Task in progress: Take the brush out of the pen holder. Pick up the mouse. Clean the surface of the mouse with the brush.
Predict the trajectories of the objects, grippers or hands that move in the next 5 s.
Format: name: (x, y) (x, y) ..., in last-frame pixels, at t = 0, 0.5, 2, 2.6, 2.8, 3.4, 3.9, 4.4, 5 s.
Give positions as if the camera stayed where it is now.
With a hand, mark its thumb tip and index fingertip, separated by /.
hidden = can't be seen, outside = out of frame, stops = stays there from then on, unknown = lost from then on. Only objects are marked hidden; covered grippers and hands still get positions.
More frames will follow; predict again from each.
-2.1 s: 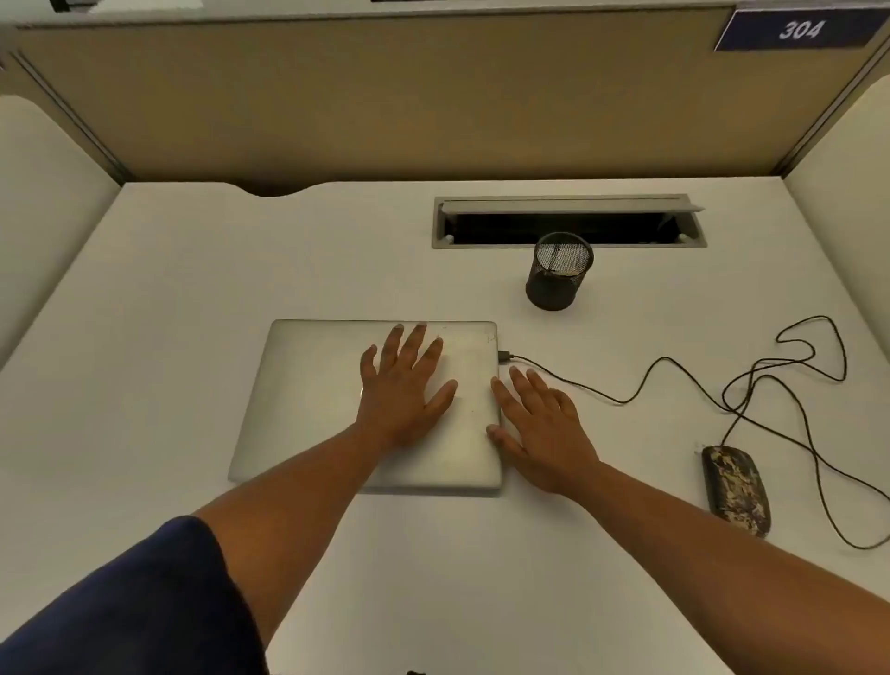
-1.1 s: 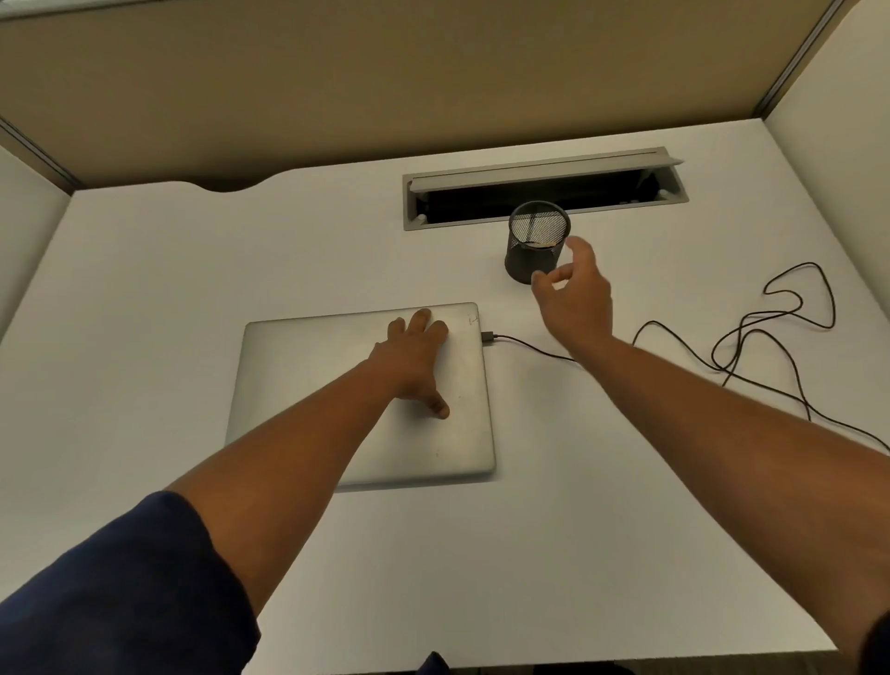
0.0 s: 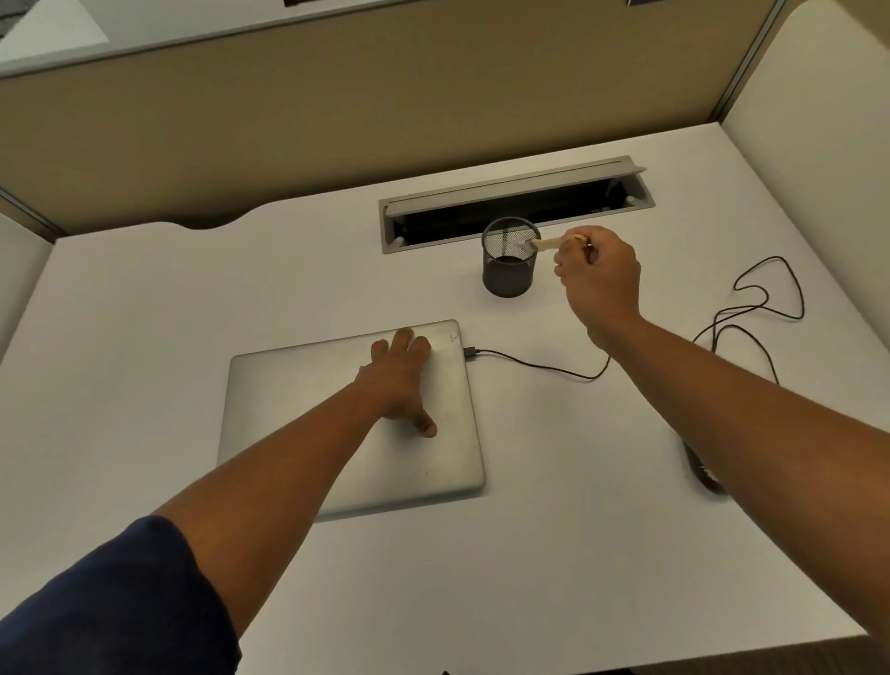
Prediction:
small wooden-handled brush: (551, 244) (642, 317) (852, 445) outside outside outside outside outside outside
black wired computer mouse: (702, 470) (702, 470) (764, 459) (867, 619) outside outside outside outside outside
left hand: (432, 436)/(421, 353) (540, 428)/(523, 337) (741, 510)/(703, 376) (768, 641)/(842, 479) outside outside outside outside outside
right hand: (577, 236)/(568, 239) (677, 321)/(665, 320) outside/(879, 456) outside outside outside outside outside outside

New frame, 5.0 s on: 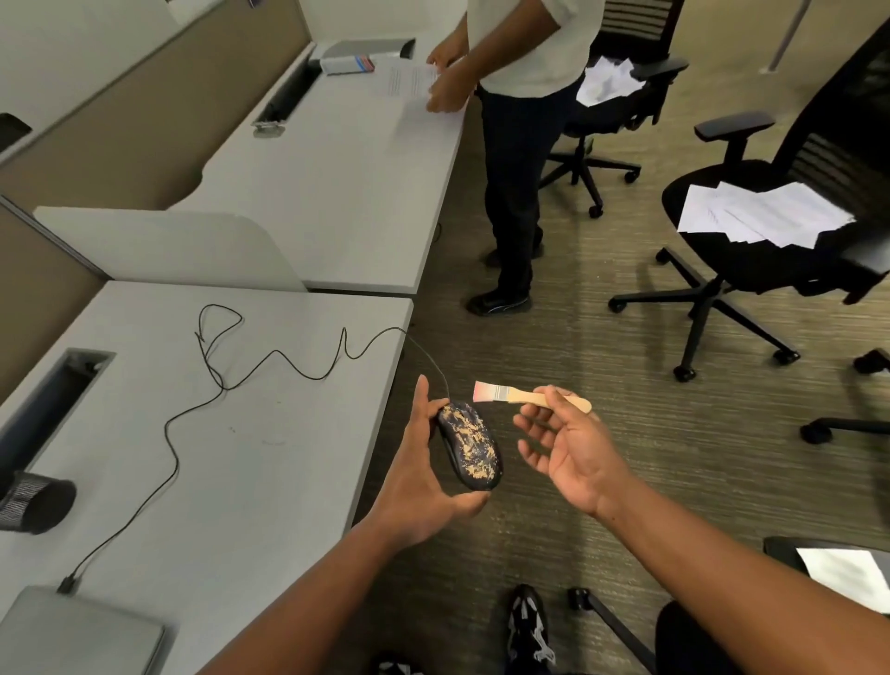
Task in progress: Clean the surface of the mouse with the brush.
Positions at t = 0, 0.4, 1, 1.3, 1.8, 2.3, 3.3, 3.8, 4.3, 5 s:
small wooden-handled brush: (530, 398) (531, 390) (494, 387) (495, 386) (492, 392) (491, 408) (515, 408) (516, 388) (501, 391) (518, 402)
black wired computer mouse: (470, 445) (461, 446) (463, 458) (464, 458) (464, 457) (455, 450) (449, 445) (450, 445) (459, 445) (448, 440)
left hand: (489, 501)/(422, 381) (483, 503)/(413, 375) (479, 511)/(412, 380) (482, 510)/(413, 379) (483, 511)/(418, 381) (472, 497)/(397, 374) (472, 498)/(392, 375) (471, 497)/(391, 376) (475, 499)/(403, 377) (467, 493)/(397, 374)
right hand: (541, 392)/(530, 391) (537, 378)/(531, 380) (491, 387)/(487, 388) (492, 384)/(488, 385) (487, 394)/(482, 396) (491, 403)/(486, 409) (522, 406)/(509, 406) (522, 388)/(512, 382) (510, 382)/(495, 388) (526, 388)/(514, 394)

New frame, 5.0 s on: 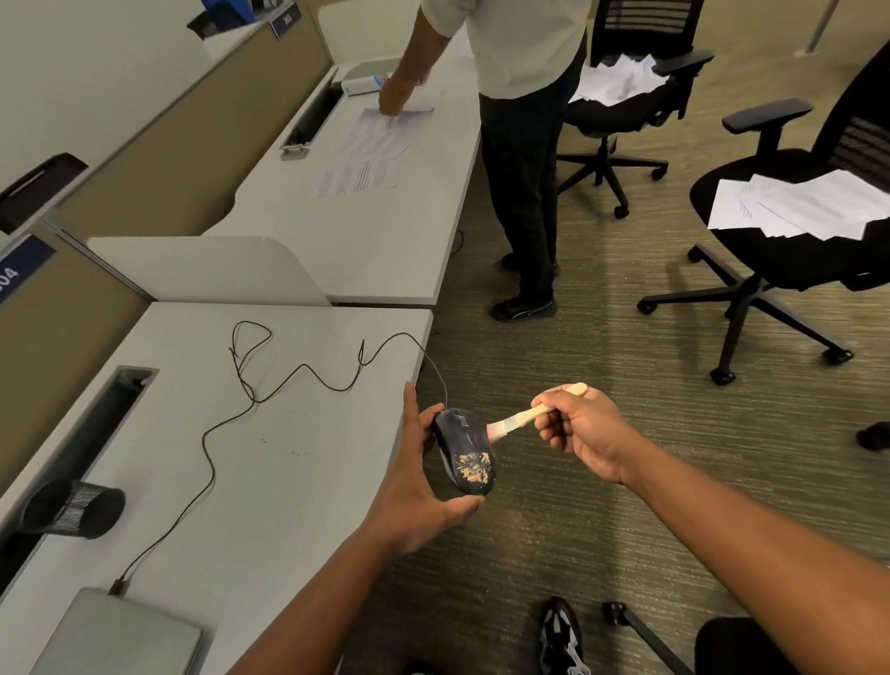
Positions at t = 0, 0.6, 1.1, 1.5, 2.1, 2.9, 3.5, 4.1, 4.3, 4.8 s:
small wooden-handled brush: (535, 412) (505, 393) (498, 399) (506, 400) (512, 398) (523, 400) (539, 415) (526, 432) (534, 433) (537, 415)
right hand: (543, 398)/(531, 404) (506, 383)/(498, 390) (500, 399)/(488, 399) (505, 407)/(494, 405) (503, 400)/(501, 405) (523, 401)/(516, 397) (539, 419)/(531, 413) (532, 438)/(526, 429) (540, 439)/(533, 430) (537, 419)/(530, 412)

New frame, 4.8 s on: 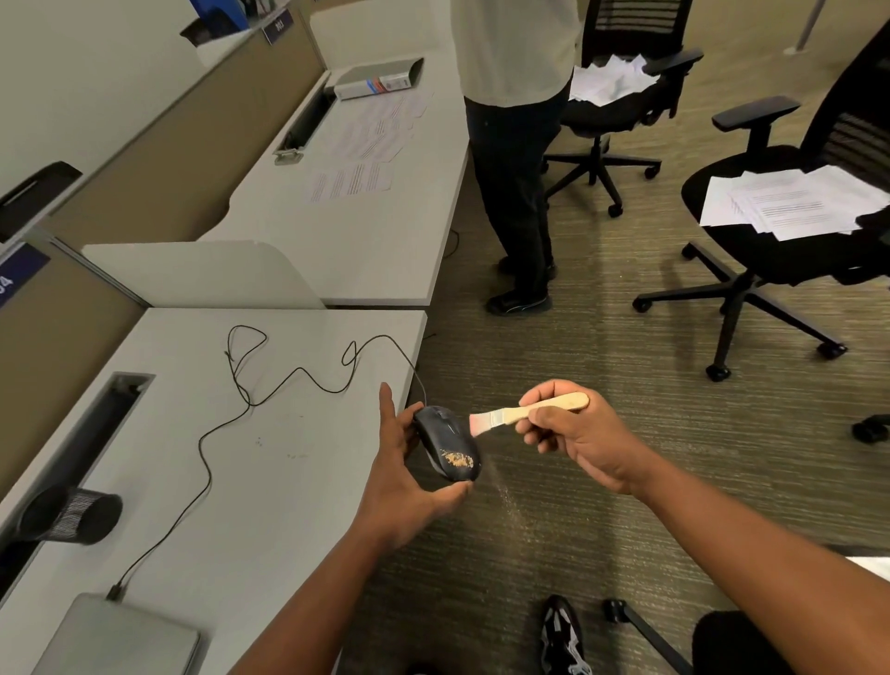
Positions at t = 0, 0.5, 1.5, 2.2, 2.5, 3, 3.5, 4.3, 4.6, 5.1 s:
small wooden-handled brush: (527, 412) (498, 429) (524, 420) (500, 438) (518, 437) (517, 422) (516, 423) (498, 435) (508, 433) (523, 410)
left hand: (474, 490)/(392, 383) (473, 489)/(390, 380) (462, 484)/(379, 383) (466, 494)/(384, 389) (465, 490)/(382, 390) (470, 489)/(409, 397) (461, 492)/(440, 422) (452, 483)/(439, 416) (442, 481)/(436, 415) (466, 483)/(438, 416)
right hand: (527, 416)/(520, 409) (503, 433)/(493, 425) (526, 426)/(517, 417) (508, 431)/(496, 431) (524, 433)/(513, 433) (527, 414)/(511, 415) (525, 412)/(509, 415) (502, 426)/(489, 430) (512, 424)/(501, 428) (523, 403)/(515, 403)

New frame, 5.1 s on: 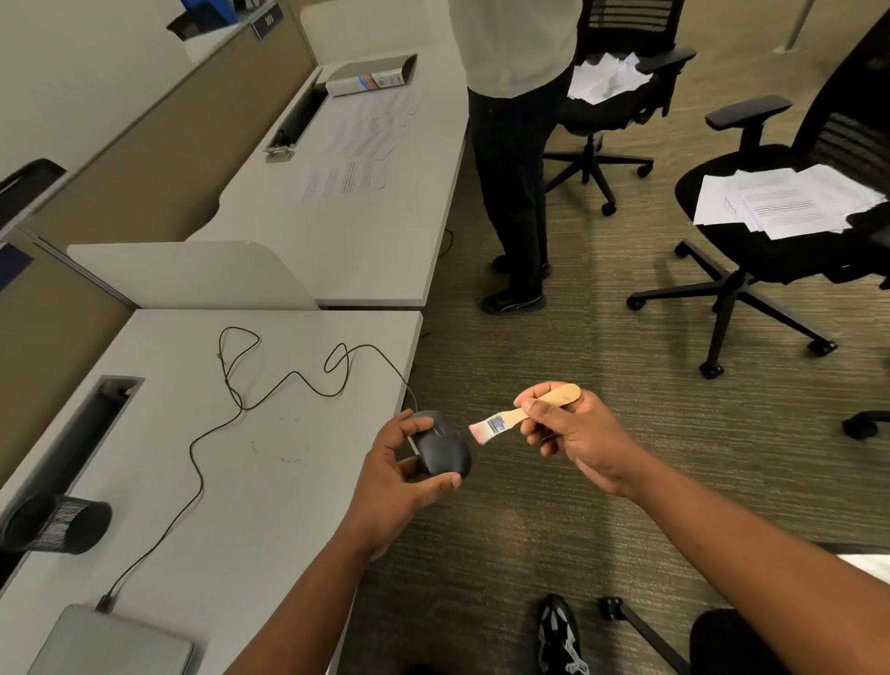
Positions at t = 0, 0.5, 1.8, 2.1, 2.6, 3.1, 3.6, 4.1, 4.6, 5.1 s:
small wooden-handled brush: (523, 413) (509, 427) (509, 449) (506, 446) (505, 437) (499, 458) (500, 449) (501, 431) stops
black wired computer mouse: (441, 445) (447, 456) (453, 475) (455, 479) (455, 482) (448, 482) (451, 486) (453, 479) stops
left hand: (465, 488)/(437, 420) (473, 503)/(419, 396) (465, 530)/(439, 414) (466, 533)/(441, 415) (471, 533)/(434, 412) (467, 530)/(426, 413) (469, 537)/(430, 418) (470, 530)/(432, 418) (469, 529)/(434, 424) (472, 532)/(438, 432)
right hand: (523, 406)/(515, 407) (516, 411)/(500, 421) (516, 445)/(504, 445) (509, 441)/(501, 444) (507, 442)/(499, 439) (499, 455)/(495, 464) (501, 452)/(491, 450) (499, 428)/(492, 425) stops

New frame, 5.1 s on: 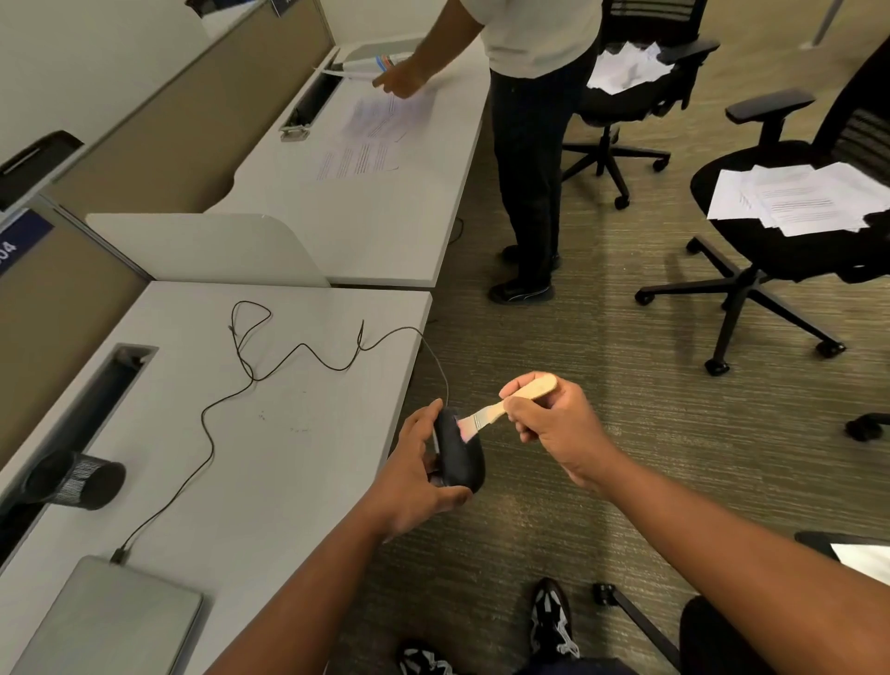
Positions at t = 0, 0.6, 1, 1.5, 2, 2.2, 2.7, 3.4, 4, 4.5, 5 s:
small wooden-handled brush: (506, 405) (488, 402) (498, 386) (488, 400) (496, 399) (492, 394) (501, 399) (512, 405) (516, 412) (503, 408) (509, 429)
left hand: (473, 500)/(444, 405) (474, 510)/(459, 410) (475, 514)/(457, 404) (474, 514)/(450, 396) (474, 522)/(449, 402) (473, 519)/(445, 397) (471, 514)/(437, 391) (472, 509)/(440, 391) (467, 505)/(438, 391) stops
right hand: (506, 402)/(503, 401) (481, 397)/(483, 400) (491, 386)/(488, 381) (478, 396)/(481, 399) (485, 400)/(487, 398) (490, 390)/(485, 390) (501, 400)/(495, 402) (507, 400)/(502, 405) (521, 417)/(511, 418) (509, 410)/(497, 407) (515, 424)/(503, 429)

